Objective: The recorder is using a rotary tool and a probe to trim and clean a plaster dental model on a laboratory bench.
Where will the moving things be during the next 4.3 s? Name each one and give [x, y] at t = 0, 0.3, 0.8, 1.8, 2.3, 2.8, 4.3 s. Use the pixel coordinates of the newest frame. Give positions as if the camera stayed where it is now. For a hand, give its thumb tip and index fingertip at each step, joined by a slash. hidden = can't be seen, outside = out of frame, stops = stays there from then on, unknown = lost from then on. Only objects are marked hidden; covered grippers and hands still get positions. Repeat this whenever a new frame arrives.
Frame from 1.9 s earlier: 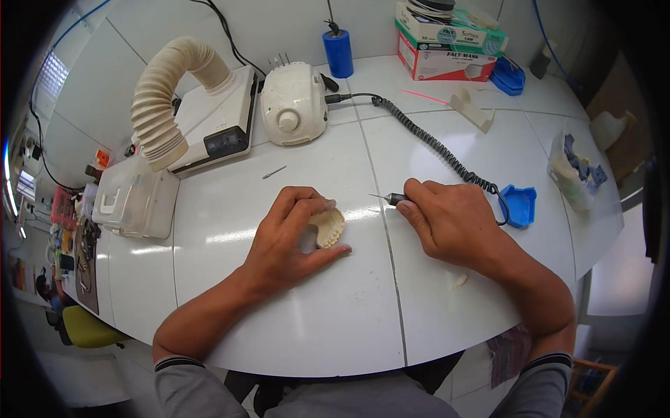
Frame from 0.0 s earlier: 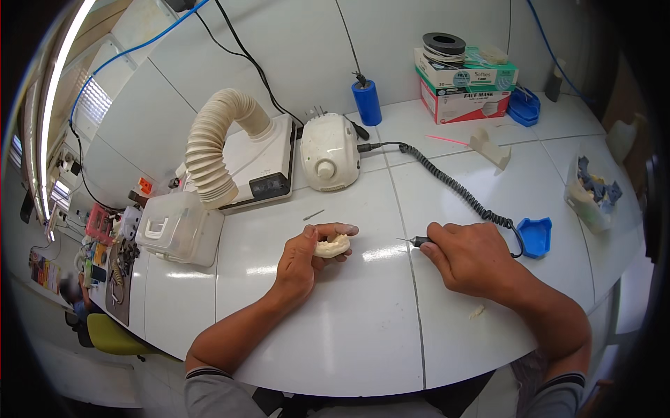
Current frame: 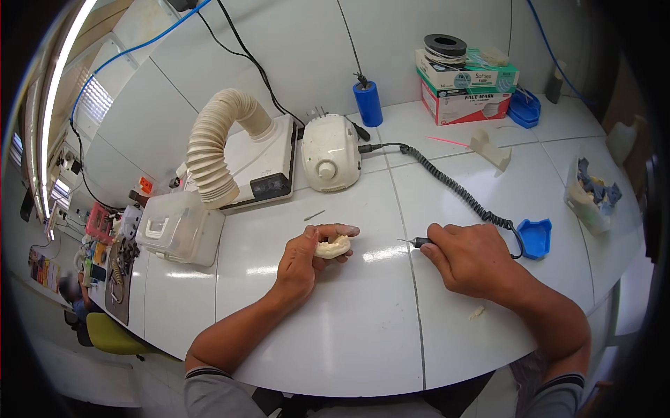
cream plaster dental model: [333, 247] [332, 247] [334, 247] [335, 249] [337, 250] [346, 252] [372, 274]
left hand: [306, 222]/[349, 234] [306, 221]/[350, 234] [308, 222]/[353, 233] [310, 223]/[354, 237] [313, 227]/[354, 238] [328, 241]/[356, 238] [372, 300]/[376, 251]

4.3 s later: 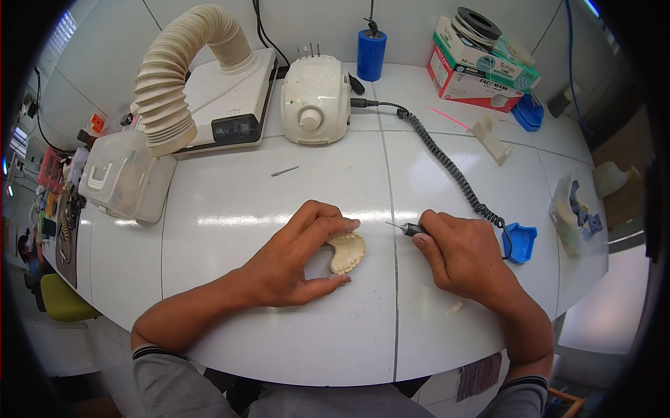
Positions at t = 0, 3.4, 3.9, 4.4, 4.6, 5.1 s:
black corded rotary handpiece: [415, 230] [396, 252] stops
right hand: [417, 236]/[430, 236] [394, 263]/[411, 253] stops

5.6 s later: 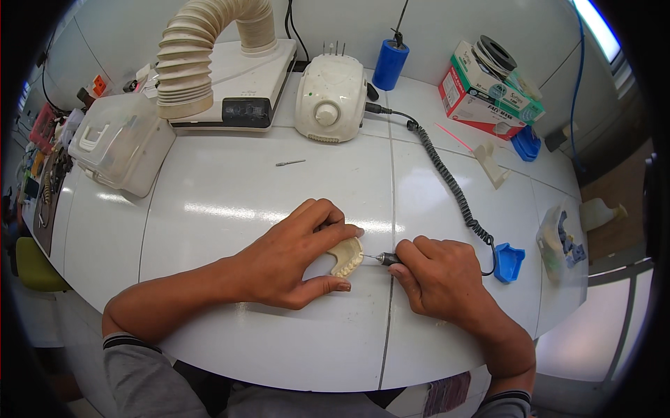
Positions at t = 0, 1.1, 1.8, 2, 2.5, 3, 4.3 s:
cream plaster dental model: [349, 255] [348, 255] [348, 255] [347, 255] [346, 254] [335, 226] [341, 221]
black corded rotary handpiece: [392, 259] [391, 258] [391, 258] [392, 259] [391, 259] [447, 235] [451, 245]
right hand: [390, 269]/[407, 261] [389, 268]/[405, 260] [391, 268]/[405, 260] [391, 268]/[406, 261] [391, 265]/[405, 259] [415, 219]/[419, 223] [408, 221]/[414, 222]

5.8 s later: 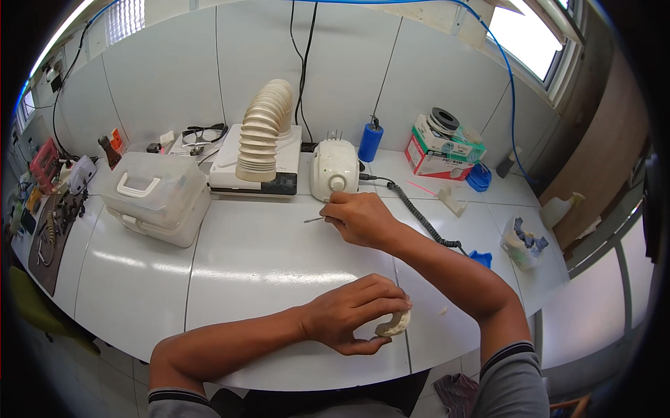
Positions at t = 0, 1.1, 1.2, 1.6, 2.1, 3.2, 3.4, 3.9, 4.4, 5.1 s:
cream plaster dental model: [395, 323] [381, 285] [380, 285] [370, 285] [369, 287] [372, 295] stops
small thin metal probe: [315, 219] [416, 244] [419, 247] [416, 266] [414, 271] [389, 287] stops
left hand: [382, 333]/[408, 303] [374, 308]/[389, 272] [373, 306]/[388, 271] [372, 306]/[376, 270] [374, 308]/[373, 271] [379, 317]/[369, 281] stops
right hand: [333, 218]/[329, 215] [416, 249]/[419, 243] [418, 254]/[420, 249] [418, 270]/[419, 266] [415, 277]/[417, 272] [395, 294]/[395, 286] stops

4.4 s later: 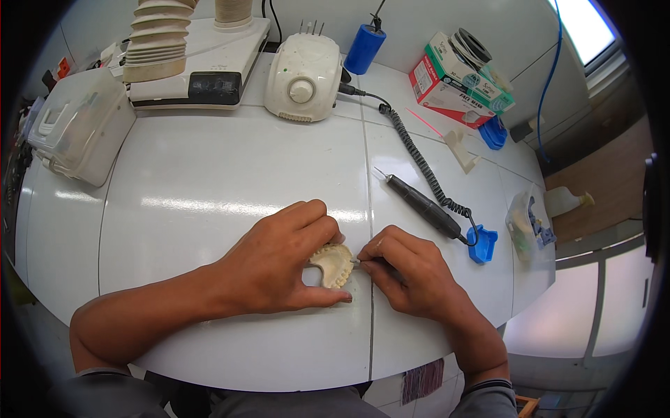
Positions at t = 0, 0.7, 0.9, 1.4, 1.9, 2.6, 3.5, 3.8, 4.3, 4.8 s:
small thin metal probe: [358, 260] [359, 263] [360, 263] [358, 263] [358, 262] [358, 263] [360, 266] [360, 265] [357, 264] [399, 232]
left hand: [341, 298]/[331, 245] [340, 299]/[330, 246] [341, 300]/[332, 247] [341, 301]/[331, 247] [341, 302]/[331, 247] [340, 302]/[331, 247] [340, 304]/[330, 248] [341, 303]/[329, 248] [338, 303]/[330, 248] [326, 285]/[343, 234]
right hand: [365, 267]/[365, 257] [365, 269]/[365, 257] [367, 268]/[366, 258] [367, 268]/[366, 258] [367, 267]/[365, 259] [368, 269]/[366, 261] [368, 271]/[366, 263] [367, 271]/[365, 263] [367, 271]/[365, 263] [406, 237]/[407, 233]

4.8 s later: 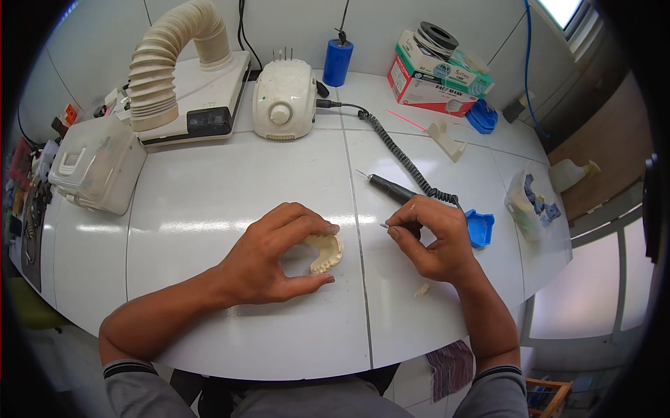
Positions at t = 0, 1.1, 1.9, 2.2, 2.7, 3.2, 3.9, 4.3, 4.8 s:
small thin metal probe: [386, 226] [380, 228] [366, 245] [348, 253] stops
left hand: [324, 281]/[333, 233] [317, 274]/[330, 225] [326, 277]/[323, 234] [330, 278]/[318, 237] [338, 285]/[318, 240] stops
right hand: [395, 230]/[394, 226] [389, 234]/[391, 229] [374, 246]/[374, 242] [356, 261]/[356, 253] [356, 260]/[355, 253] [356, 257]/[353, 250] stops

